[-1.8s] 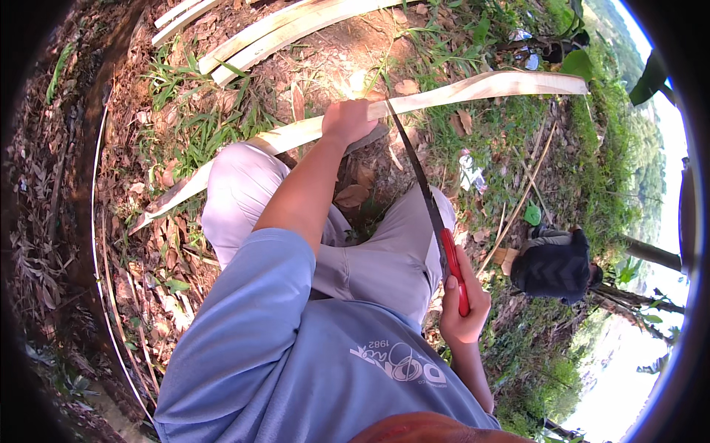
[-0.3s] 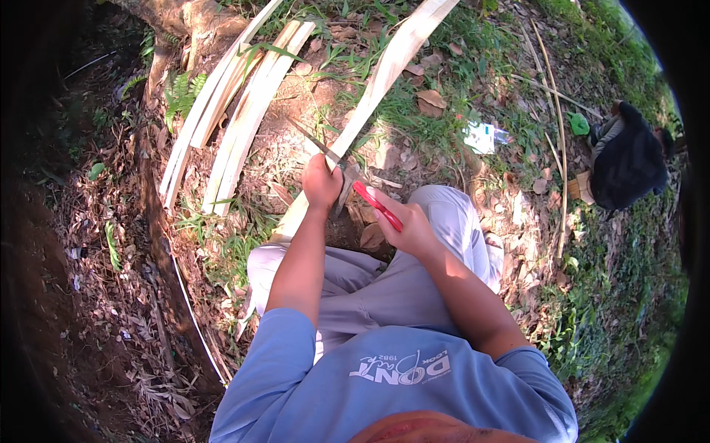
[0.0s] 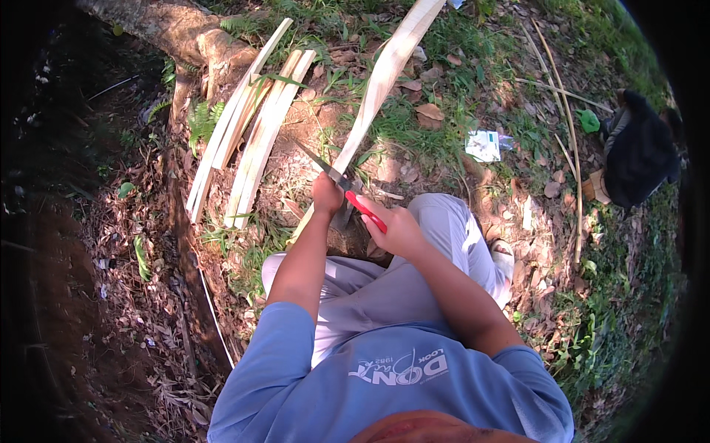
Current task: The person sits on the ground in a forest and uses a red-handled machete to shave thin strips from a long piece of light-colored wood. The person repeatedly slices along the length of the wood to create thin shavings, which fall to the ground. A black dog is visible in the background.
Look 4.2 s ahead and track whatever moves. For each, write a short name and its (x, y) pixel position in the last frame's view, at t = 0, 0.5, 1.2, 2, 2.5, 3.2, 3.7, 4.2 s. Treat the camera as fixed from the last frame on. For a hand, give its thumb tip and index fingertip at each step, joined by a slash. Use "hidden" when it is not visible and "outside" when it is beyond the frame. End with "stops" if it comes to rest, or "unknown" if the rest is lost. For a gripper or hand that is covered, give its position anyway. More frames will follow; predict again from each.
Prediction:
red-handled hand saw: (341, 183) (344, 178) (343, 175) (344, 176) (345, 180) (339, 181) (381, 215) (346, 188)
right hand: (365, 220)/(360, 197) (370, 214)/(366, 191) (378, 221)/(368, 195) (372, 220)/(365, 192) (370, 226)/(364, 199) (372, 222)/(366, 197) (413, 265)/(408, 235) (372, 223)/(368, 197)

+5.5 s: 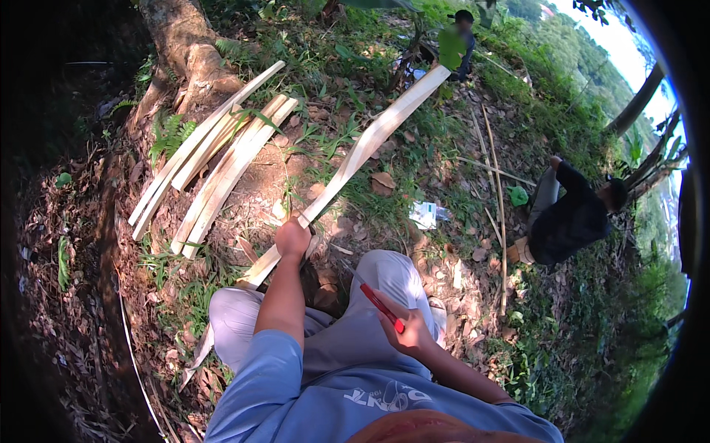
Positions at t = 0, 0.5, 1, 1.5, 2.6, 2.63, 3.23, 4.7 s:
red-handled hand saw: (353, 277) (335, 289) (314, 285) (374, 261) (371, 267) (368, 269) (359, 260) (366, 234)
left hand: (304, 227)/(297, 224) (280, 251)/(304, 252) (297, 300)/(313, 286) (300, 312)/(301, 279) (280, 257)/(278, 248) (281, 255)/(274, 246) (310, 229)/(298, 229) (220, 291)/(200, 286)
right hand: (377, 316)/(376, 289) (388, 337)/(380, 305) (389, 310)/(366, 294) (434, 305)/(418, 284) (397, 322)/(397, 299) (394, 322)/(394, 299) (390, 313)/(388, 290) (488, 225)/(493, 219)

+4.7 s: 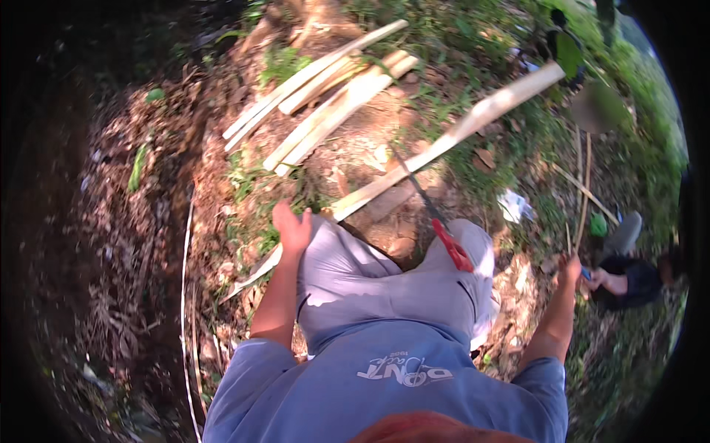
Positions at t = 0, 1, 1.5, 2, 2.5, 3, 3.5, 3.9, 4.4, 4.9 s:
blue-handled metal file: (584, 272) (284, 257) (268, 283) hidden hidden hidden hidden hidden hidden hidden
left hand: (272, 233)/(252, 225) (274, 265)/(283, 255) (263, 274)/(270, 278) (259, 277)/(242, 271) (283, 275)/(258, 269) (286, 274)/(261, 268) unknown
right hand: (530, 231)/(534, 228) (322, 298)/(304, 249) (323, 310)/(310, 292) (136, 423)/(134, 417) unknown

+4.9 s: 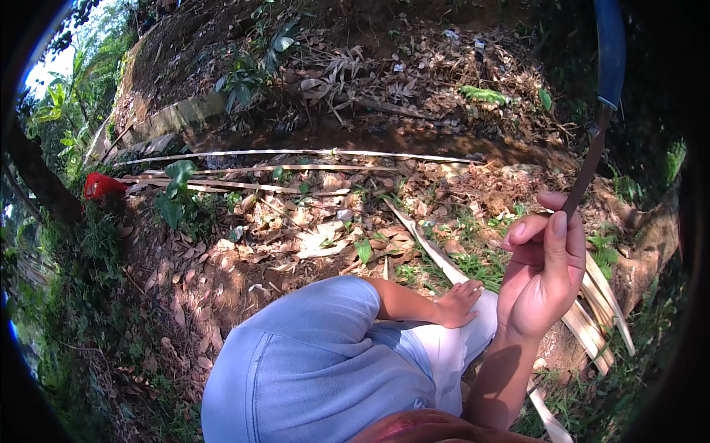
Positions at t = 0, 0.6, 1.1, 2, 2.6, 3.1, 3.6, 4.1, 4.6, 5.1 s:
blue-handled metal file: (606, 115) (398, 227) (375, 246) (382, 249) (380, 246) (384, 246) (388, 240) (397, 233) (401, 231) (404, 229)
right hand: (563, 212)/(543, 188) (415, 241)/(407, 248) (398, 261)/(390, 267) (404, 266)/(400, 274) (399, 268)/(395, 274) (404, 268)/(399, 274) (405, 266)/(400, 271) (408, 264)/(403, 268) stops

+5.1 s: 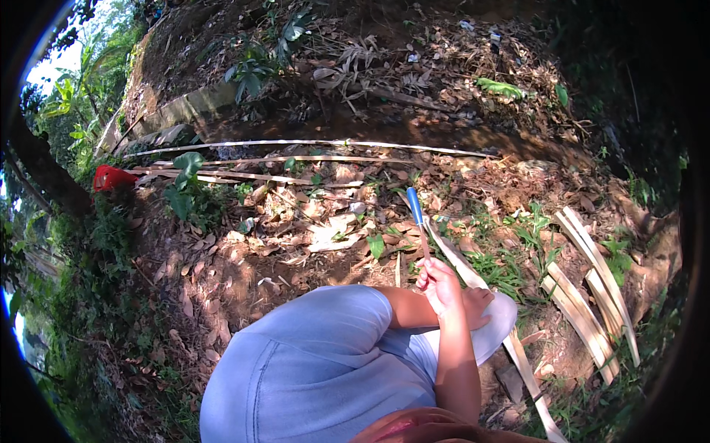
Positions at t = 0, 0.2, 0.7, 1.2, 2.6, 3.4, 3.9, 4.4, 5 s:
blue-handled metal file: (422, 227) (426, 224) (546, 338) (442, 20) hidden hidden hidden hidden hidden
left hand: (486, 319)/(490, 296) (488, 319)/(492, 297) (407, 253)/(403, 238) (352, 249)/(342, 246) (376, 258)/(368, 249) (381, 257)/(376, 252) (422, 256)/(426, 246) (475, 286)/(475, 272) (516, 387)/(526, 373)
right hand: (427, 261)/(420, 264) (435, 262)/(427, 262) (575, 361)/(569, 359) (615, 220)/(612, 199) unknown

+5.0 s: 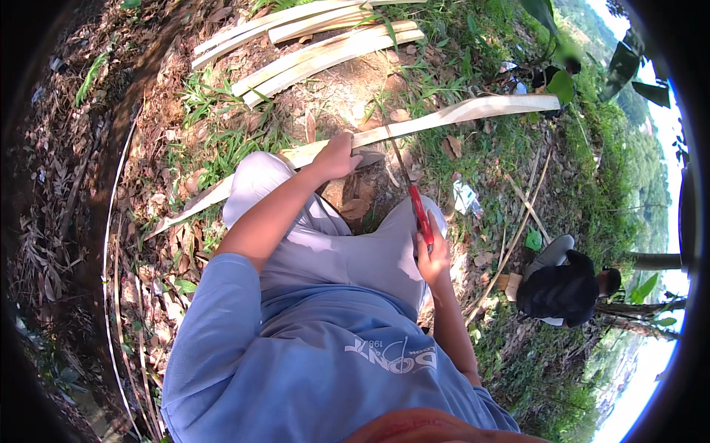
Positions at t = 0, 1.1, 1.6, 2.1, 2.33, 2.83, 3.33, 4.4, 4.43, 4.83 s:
red-handled hand saw: (407, 179) (410, 188) (418, 200) hidden hidden hidden hidden hidden hidden hidden
left hand: (362, 158)/(351, 141) (372, 144)/(369, 141) (372, 146)/(370, 145) (388, 144)/(383, 133) (384, 143)/(383, 130) (384, 141)/(382, 130) (377, 143)/(374, 128) (382, 145)/(381, 129) stops
right hand: (420, 237)/(431, 212) (423, 235)/(428, 210) (432, 245)/(436, 224) unknown

